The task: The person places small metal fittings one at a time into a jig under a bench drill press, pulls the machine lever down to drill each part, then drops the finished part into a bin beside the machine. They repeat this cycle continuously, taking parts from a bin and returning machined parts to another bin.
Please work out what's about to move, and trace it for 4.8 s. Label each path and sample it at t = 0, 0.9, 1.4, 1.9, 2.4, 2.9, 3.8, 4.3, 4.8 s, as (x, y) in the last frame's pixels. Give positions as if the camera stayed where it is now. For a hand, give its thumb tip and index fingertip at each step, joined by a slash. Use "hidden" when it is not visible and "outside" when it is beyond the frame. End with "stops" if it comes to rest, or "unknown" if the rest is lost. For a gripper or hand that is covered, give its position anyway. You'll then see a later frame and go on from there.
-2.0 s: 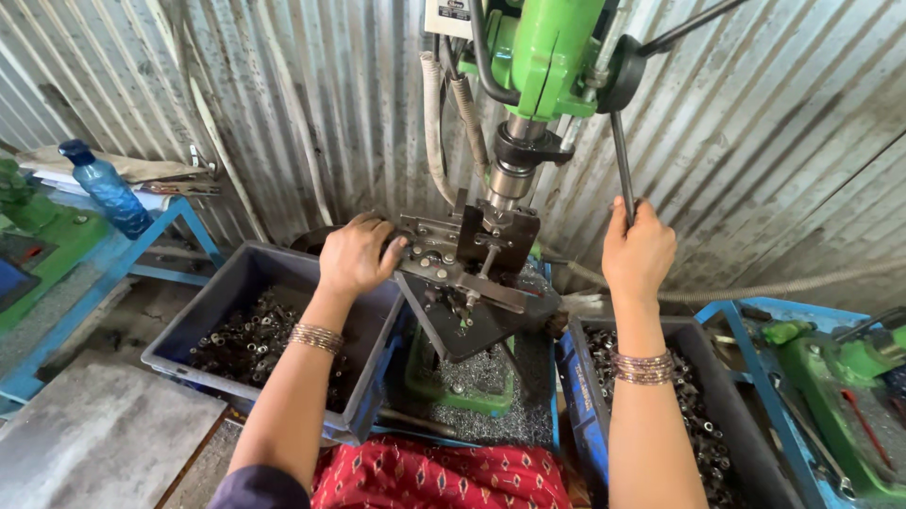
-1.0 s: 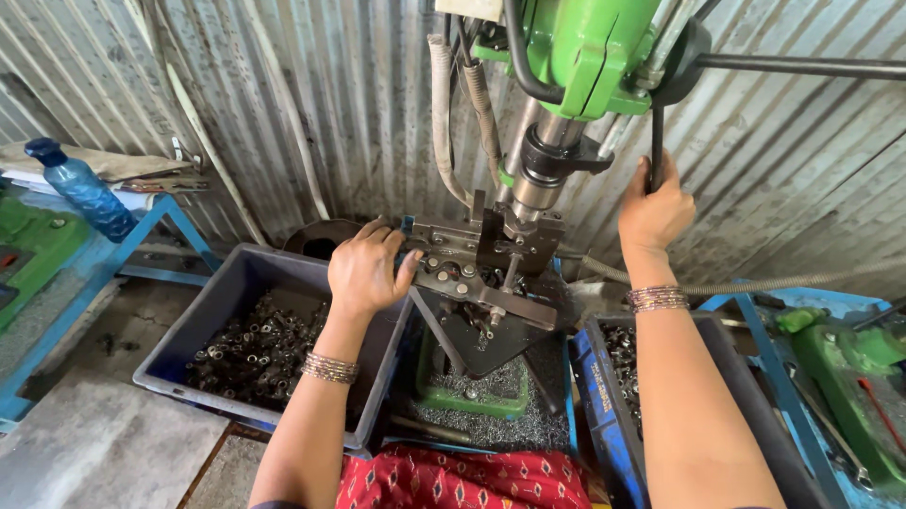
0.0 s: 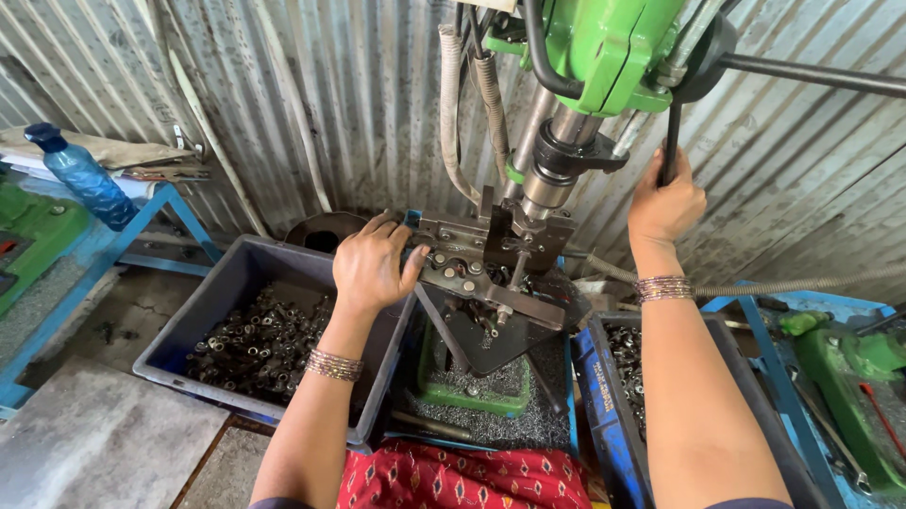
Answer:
three-spoke drill feed lever: (672, 136) (673, 134) (674, 133) (673, 132) (666, 121) (672, 149) (683, 153) stops
steel toggle clamp handle: (402, 260) (402, 261) (403, 260) (403, 260) (400, 258) (385, 292) (377, 327) (379, 306) (379, 306)
left hand: (426, 247)/(405, 235) (425, 248)/(405, 234) (426, 247)/(405, 234) (426, 247)/(405, 234) (425, 245)/(405, 230) (417, 270)/(380, 241) (438, 283)/(459, 267) (493, 316)/(470, 313) (538, 266)/(530, 258)
right hand: (661, 150)/(667, 145) (661, 146)/(666, 138) (661, 143)/(666, 135) (663, 138)/(665, 130) (660, 115)/(659, 111) (673, 207)/(675, 205) (688, 216)/(689, 210) stops

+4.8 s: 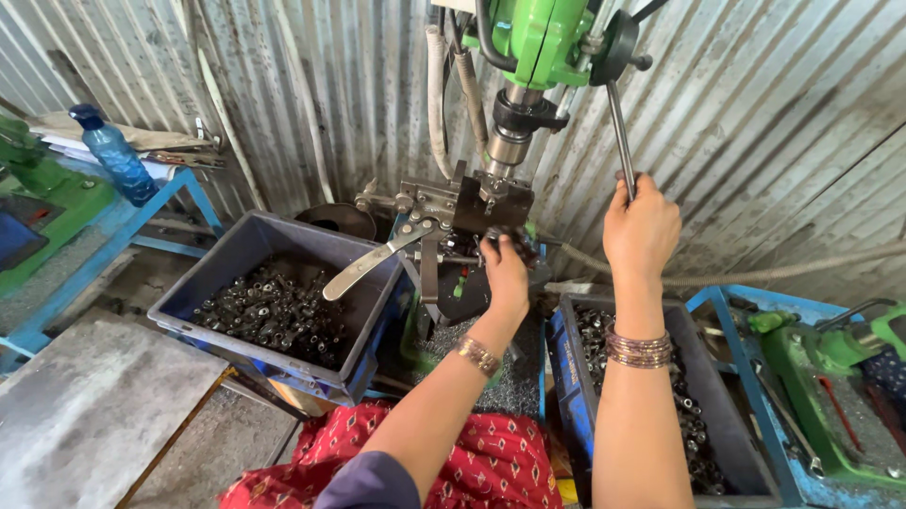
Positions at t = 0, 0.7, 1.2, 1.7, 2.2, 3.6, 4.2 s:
steel toggle clamp handle: (367, 264) (367, 264) (365, 241) (392, 223) stops
small metal fitting: (494, 236) (487, 213) hidden hidden hidden hidden hidden
left hand: (508, 236)/(503, 231) (496, 213)/(515, 220) (388, 215)/(360, 180) (409, 208)/(392, 202) stops
right hand: (623, 180)/(623, 178) (623, 182)/(621, 180) (623, 182)/(622, 180) (614, 179)/(620, 168) (610, 161)/(622, 134) (614, 160)/(622, 130) (615, 155)/(623, 127)

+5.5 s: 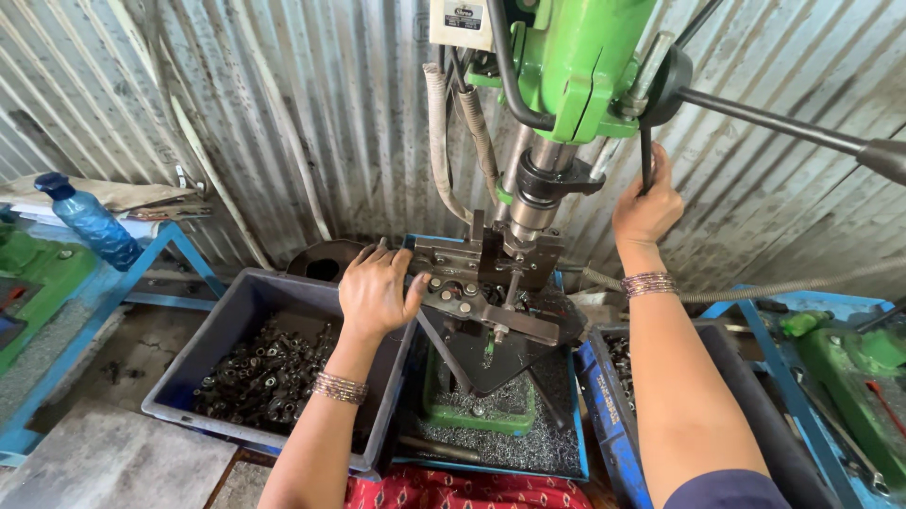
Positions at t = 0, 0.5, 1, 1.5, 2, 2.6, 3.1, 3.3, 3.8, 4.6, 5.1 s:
three-spoke drill feed lever: (646, 154) (641, 141) (640, 171) (666, 173) stops
steel toggle clamp handle: (402, 284) (402, 283) (385, 310) (369, 321) (382, 330) (404, 373) stops
small metal fitting: hidden hidden hidden hidden hidden hidden (561, 390) (551, 335) (551, 306) (498, 261) (498, 258)
left hand: (427, 274)/(406, 259) (426, 271)/(405, 256) (416, 299)/(372, 261) (479, 244)/(513, 233) (312, 316)/(327, 293) (455, 346)/(430, 317) (542, 394)/(541, 378) (542, 354)/(545, 342) (540, 315)/(552, 307) (504, 262)/(493, 255) (498, 260)/(512, 253)
right hand: (650, 168)/(656, 142) (646, 136)/(650, 110) (644, 210)/(649, 212) (676, 228)/(684, 256) stops

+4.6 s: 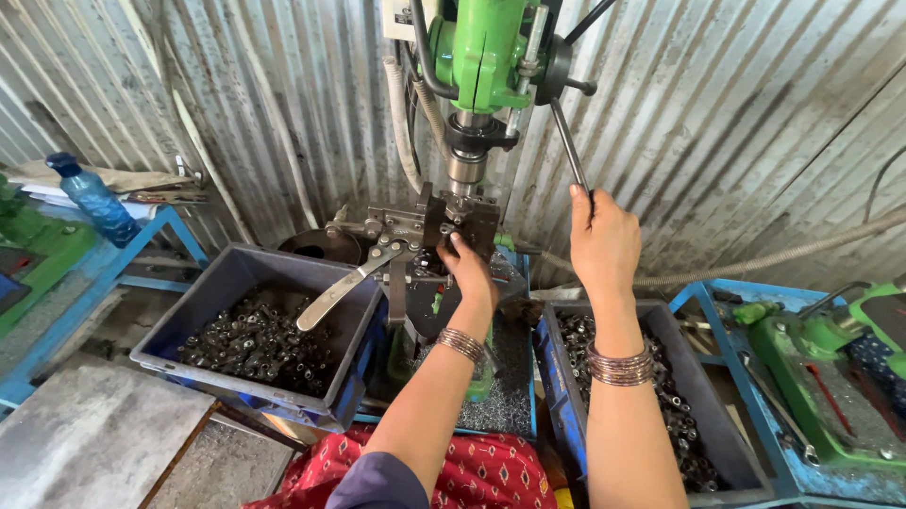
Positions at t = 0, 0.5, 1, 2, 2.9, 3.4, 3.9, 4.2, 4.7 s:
steel toggle clamp handle: (338, 291) (338, 291) (348, 274) (359, 240) stops
left hand: (452, 230)/(446, 227) (448, 229)/(464, 226) (353, 252)/(328, 226) (379, 235)/(363, 222) (379, 237)/(364, 216) stops
right hand: (576, 186)/(589, 215) (578, 186)/(588, 215) (576, 188)/(586, 217) (551, 167)/(566, 193) (554, 138)/(564, 159) (555, 137)/(563, 159) (555, 134)/(563, 158) stops

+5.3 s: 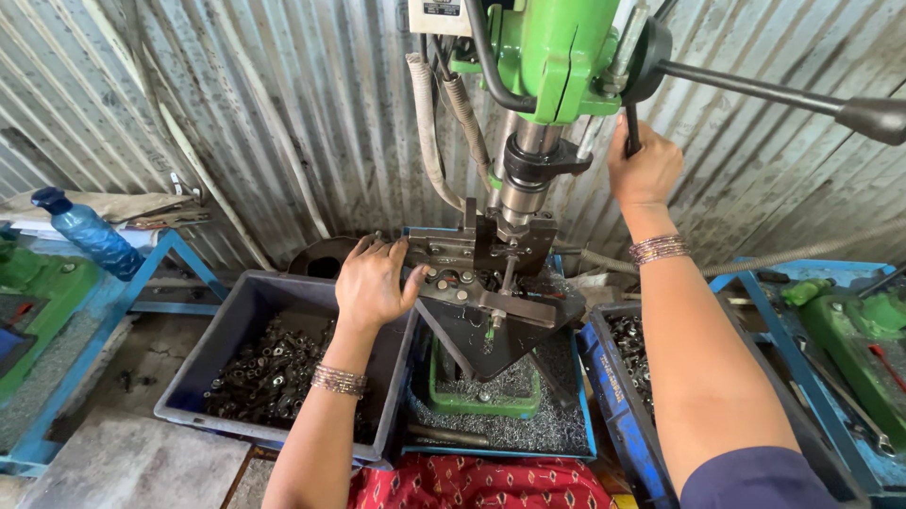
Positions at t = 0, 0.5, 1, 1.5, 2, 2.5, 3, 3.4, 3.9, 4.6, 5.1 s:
steel toggle clamp handle: (401, 277) (400, 274) (381, 343) (388, 336) (388, 336) (388, 336) (388, 336) (388, 336) (399, 276) stops
small metal fitting: hidden hidden hidden hidden hidden (549, 290) (492, 249) hidden hidden hidden hidden
left hand: (425, 267)/(402, 239) (424, 266)/(401, 236) (422, 277)/(419, 255) (448, 244)/(484, 235) (552, 319)/(529, 319) (556, 293)/(538, 280) (495, 244)/(479, 244) (525, 280)/(525, 265) (425, 260)/(398, 226) (425, 265)/(400, 233) (423, 267)/(398, 235)
right hand: (620, 115)/(623, 137) (619, 90)/(624, 109) (633, 171)/(646, 199) (640, 172)/(654, 202) (639, 174)/(652, 203) (637, 174)/(653, 204) (639, 173)/(654, 200) (638, 173)/(654, 202) (638, 176)/(654, 204) (619, 141)/(623, 164) (618, 141)/(623, 162)

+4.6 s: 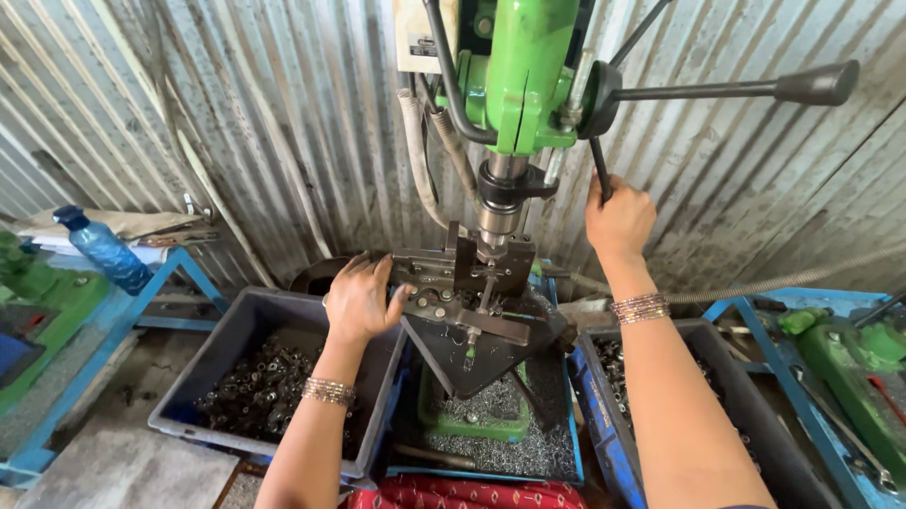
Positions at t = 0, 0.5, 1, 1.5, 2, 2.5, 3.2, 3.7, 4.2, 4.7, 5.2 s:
steel toggle clamp handle: (386, 294) (385, 296) (385, 297) (385, 297) (386, 298) (387, 300) (386, 300) (386, 297) (367, 357) (367, 349) (367, 349)
left hand: (409, 285)/(387, 254) (408, 287)/(386, 255) (408, 286)/(385, 256) (408, 286)/(385, 256) (408, 286)/(385, 255) (409, 286)/(386, 256) (410, 287)/(387, 255) (412, 283)/(388, 253) (391, 305)/(380, 281) (445, 264)/(476, 255) (529, 340)/(534, 322)
right hand: (595, 171)/(601, 192) (594, 170)/(601, 190) (594, 168)/(600, 191) (594, 166)/(601, 187) (595, 163)/(603, 188) (596, 159)/(604, 185) (595, 152)/(601, 176) (594, 132)/(596, 139) (602, 200)/(611, 225) (603, 205)/(616, 234) (604, 204)/(618, 226)

